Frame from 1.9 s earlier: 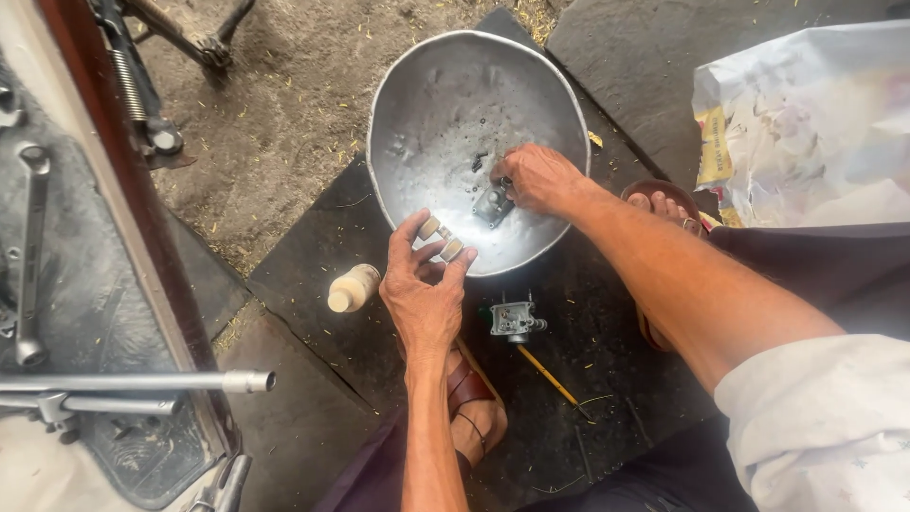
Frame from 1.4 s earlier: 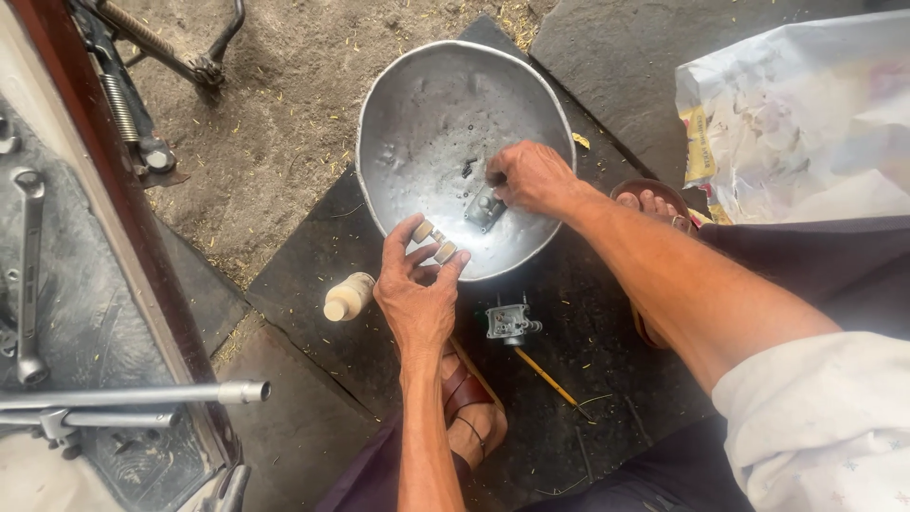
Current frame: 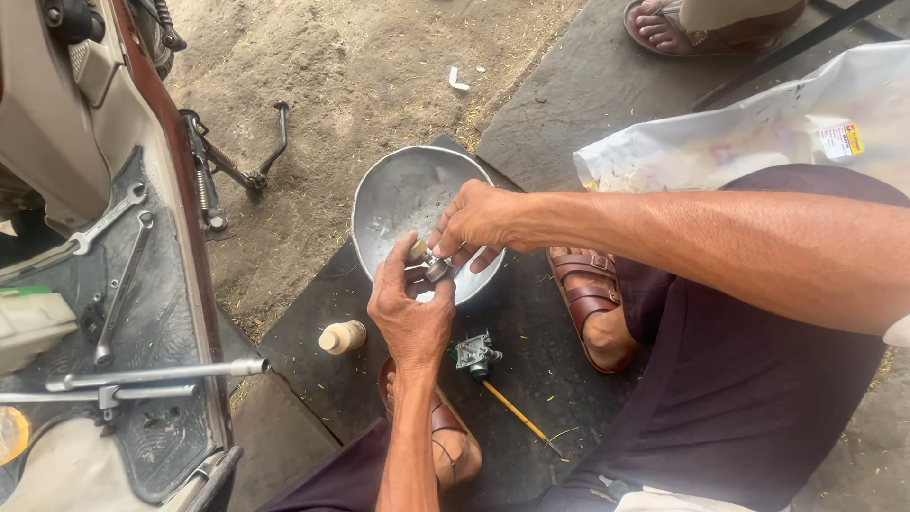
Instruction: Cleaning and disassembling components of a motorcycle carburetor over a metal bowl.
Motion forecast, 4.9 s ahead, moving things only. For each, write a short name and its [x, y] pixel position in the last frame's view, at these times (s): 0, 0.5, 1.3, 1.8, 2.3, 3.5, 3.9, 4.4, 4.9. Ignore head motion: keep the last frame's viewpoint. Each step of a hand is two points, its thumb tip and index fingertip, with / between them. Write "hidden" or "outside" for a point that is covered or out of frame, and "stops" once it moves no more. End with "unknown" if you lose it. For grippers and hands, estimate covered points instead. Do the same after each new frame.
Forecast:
beige twin carburetor float: [428, 260] [432, 262] [432, 258] [433, 258] [432, 260] [437, 264] [439, 261] [430, 255] [432, 239]
left hand: [442, 276]/[414, 233] [445, 273]/[417, 232] [445, 269]/[413, 231] [443, 269]/[414, 231] [442, 267]/[416, 231] [444, 271]/[426, 225] [462, 274]/[417, 223] [450, 268]/[410, 227] [464, 360]/[428, 345]
right hand: [435, 253]/[436, 252] [435, 256]/[439, 258] [430, 256]/[439, 257] [436, 257]/[437, 253] [437, 258]/[436, 251] [439, 254]/[432, 226] [438, 243]/[434, 221] [432, 239]/[426, 226] [434, 223]/[427, 213]

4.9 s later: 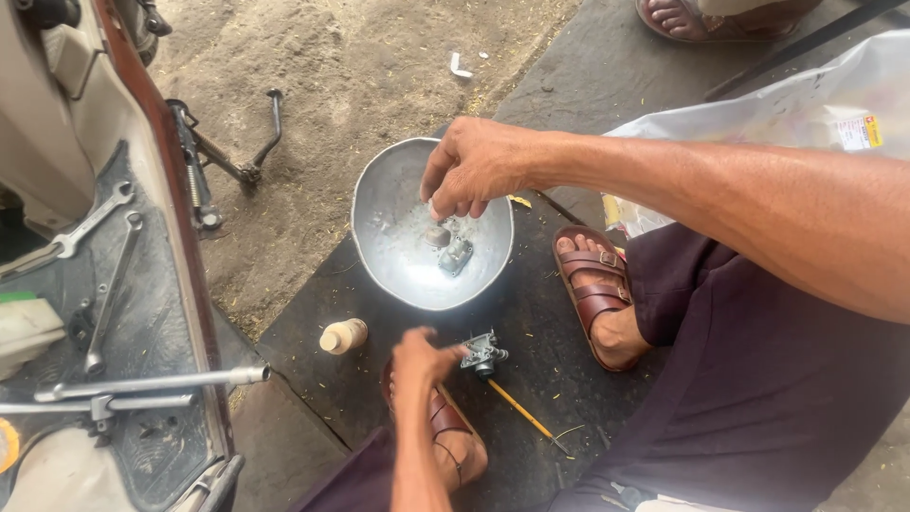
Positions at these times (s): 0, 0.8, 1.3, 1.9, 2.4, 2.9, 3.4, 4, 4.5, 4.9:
beige twin carburetor float: [437, 228] [409, 246] [389, 181] [391, 211] [379, 282] [395, 295] [403, 298] [420, 309] stops
gray metal carburetor body: [482, 351] [477, 348] [480, 315] [476, 296] [456, 292] [453, 299] [455, 302] [442, 305] stops
left hand: [466, 350]/[428, 335] [495, 351]/[459, 344] [447, 351]/[406, 274] [429, 367]/[431, 269] [436, 338]/[431, 274] [428, 336]/[418, 281] [378, 308]/[414, 284] [382, 298]/[415, 278] [389, 300]/[412, 277] [389, 300]/[411, 276]
right hand: [438, 211]/[430, 200] [412, 233]/[400, 219] [406, 166]/[391, 151] [408, 197]/[390, 180] [408, 270]/[379, 254] [419, 294]/[394, 271] [434, 293]/[405, 273] [451, 307]/[421, 287] [455, 305]/[424, 287] [458, 310]/[427, 291]

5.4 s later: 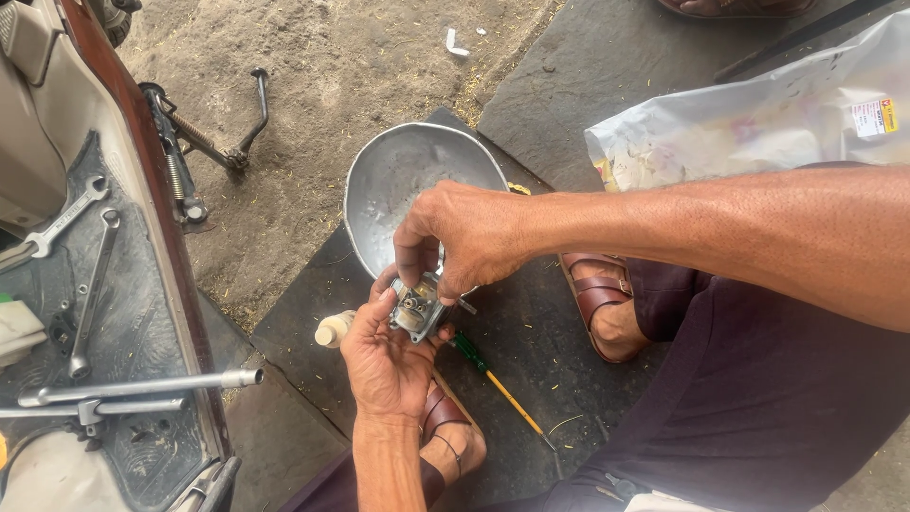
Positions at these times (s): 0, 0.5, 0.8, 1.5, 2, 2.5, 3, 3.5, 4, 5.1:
beige twin carburetor float: [417, 304] [420, 305] [419, 305] [418, 303] [418, 306] [421, 307] [420, 307] [363, 308] [373, 316] [374, 311]
gray metal carburetor body: [419, 309] [422, 309] [422, 309] [421, 309] [421, 311] [423, 310] [423, 310] [367, 308] [377, 313] [376, 308]
small gray cylindrical metal part: [451, 246] [451, 246] [451, 246] [451, 246] [451, 246] [451, 246] [451, 246] [451, 246] [451, 246] [404, 197]
left hand: [383, 293]/[401, 265] [387, 291]/[402, 265] [385, 291]/[403, 265] [385, 291]/[404, 265] [388, 291]/[403, 268] [395, 297]/[404, 268] [398, 296]/[406, 269] [335, 306]/[342, 275] [342, 314]/[350, 283] [346, 309]/[354, 283]
right hand: [450, 302]/[418, 283] [447, 297]/[417, 280] [444, 299]/[415, 281] [448, 293]/[416, 279] [449, 294]/[421, 283] [455, 299]/[420, 273] [454, 304]/[420, 272] [461, 196]/[465, 187] [478, 206]/[469, 211] [426, 221]/[439, 200]

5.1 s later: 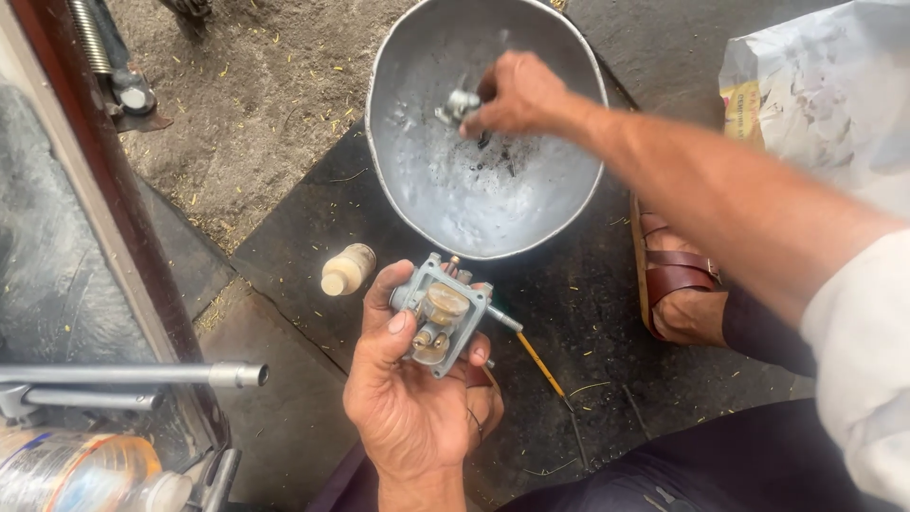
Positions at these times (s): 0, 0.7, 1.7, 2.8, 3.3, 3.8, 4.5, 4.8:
beige twin carburetor float: [439, 320] [438, 329] [445, 328] [386, 343] [309, 455] [279, 480] [265, 510] [302, 409]
gray metal carburetor body: [442, 316] [442, 323] [450, 322] [408, 333] [340, 428] [307, 454] [286, 466] [327, 392]
small cream plastic bottle: [348, 269] [348, 269] [348, 269] [348, 269] [348, 269] [348, 269] [331, 255] [376, 172]
small gray cylindrical metal part: [459, 110] [458, 149] stops
thin metal float pin: hidden [512, 170] hidden hidden hidden [306, 255] [358, 230] [335, 187]
left hand: [402, 320]/[404, 267] [399, 323]/[406, 271] [405, 323]/[414, 270] [350, 339]/[386, 244] [267, 463]/[346, 327] [226, 495]/[297, 353] [209, 505]/[279, 331] [246, 419]/[319, 283]
right hand: [467, 133]/[484, 100] [532, 155]/[518, 152] [536, 160]/[530, 147] [487, 156]/[467, 150] [318, 295]/[325, 286] [302, 280]/[320, 263] [339, 258]/[339, 241] [354, 135]/[387, 165]

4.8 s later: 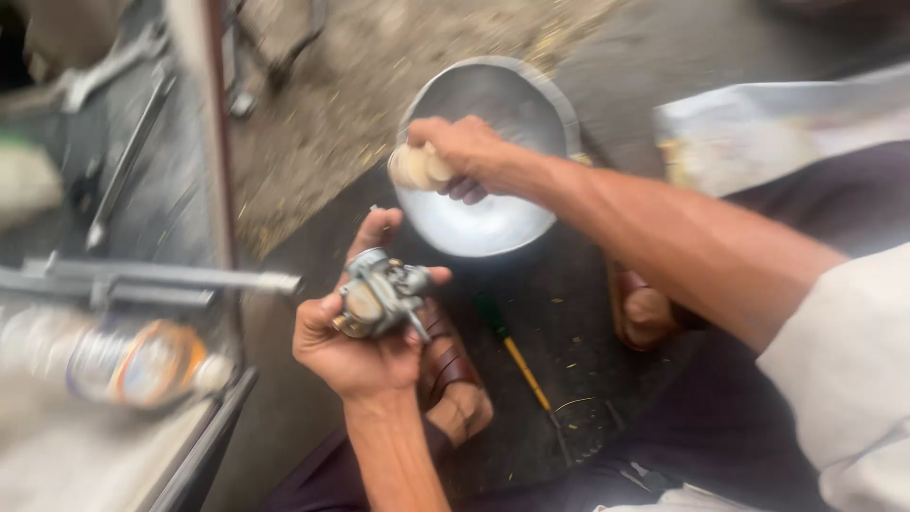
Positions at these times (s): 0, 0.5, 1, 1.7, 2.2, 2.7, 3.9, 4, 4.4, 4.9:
beige twin carburetor float: [361, 306] [424, 195] [428, 189] [441, 219] [442, 227] [464, 228] [469, 248] [470, 250] [474, 249] [467, 241]
gray metal carburetor body: [381, 296] [449, 200] [454, 189] [462, 219] [464, 225] [481, 224] [492, 244] [491, 245] [494, 244] [477, 236]
small cream plastic bottle: [422, 166] [559, 14] [549, 38] [585, 177] [603, 251] stops
thin metal float pin: [375, 209] hidden hidden hidden hidden hidden [523, 161] [522, 164] [517, 152] [473, 194]
left hand: [324, 300]/[384, 216] [408, 186]/[469, 128] [413, 175]/[475, 119] [416, 202]/[481, 142] [418, 211]/[479, 146] [445, 207]/[490, 148] [443, 223]/[518, 164] [444, 224]/[520, 164] [452, 227]/[519, 170] [451, 218]/[490, 175]
right hand: [409, 141]/[427, 173] [511, 71]/[502, 30] [503, 95]/[515, 25] [557, 270]/[559, 242] [516, 162]/[520, 153] [499, 172]/[503, 153] [525, 153]/[499, 163] [523, 152]/[506, 165] [525, 144]/[513, 156] [488, 198]/[477, 191]

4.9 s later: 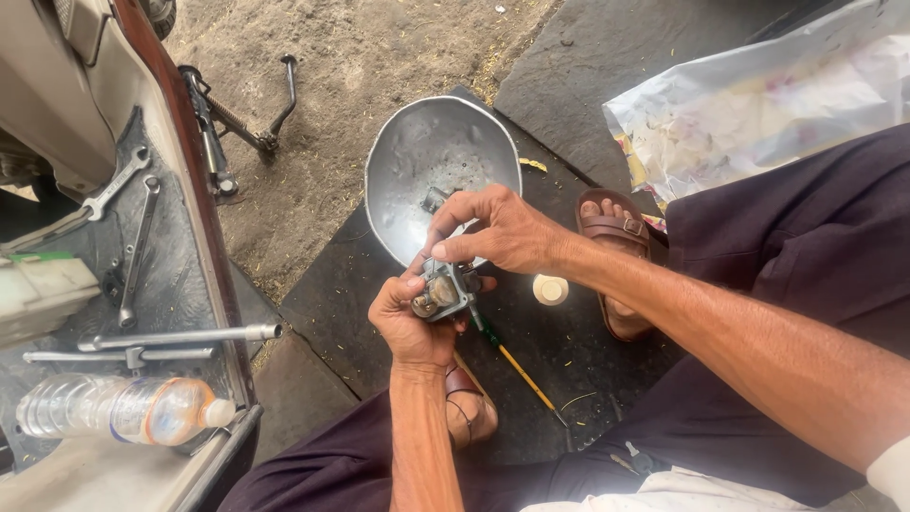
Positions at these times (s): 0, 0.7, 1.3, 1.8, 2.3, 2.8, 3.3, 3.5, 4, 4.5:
beige twin carburetor float: [435, 294] [435, 293] [433, 291] [434, 292] [442, 301] [446, 308] stops
gray metal carburetor body: [444, 289] [442, 289] [440, 289] [439, 289] [445, 297] [448, 305] stops
left hand: [412, 278]/[451, 230] [410, 275]/[444, 231] [408, 273]/[444, 232] [409, 277]/[440, 244] [422, 279]/[451, 251] [428, 281]/[458, 259] [421, 272]/[458, 263] stops
right hand: [439, 256]/[432, 250] [434, 257]/[427, 250] [433, 259]/[427, 251] [449, 266]/[442, 257] [459, 282]/[443, 275] [461, 292]/[441, 283] [465, 293]/[445, 288] stops

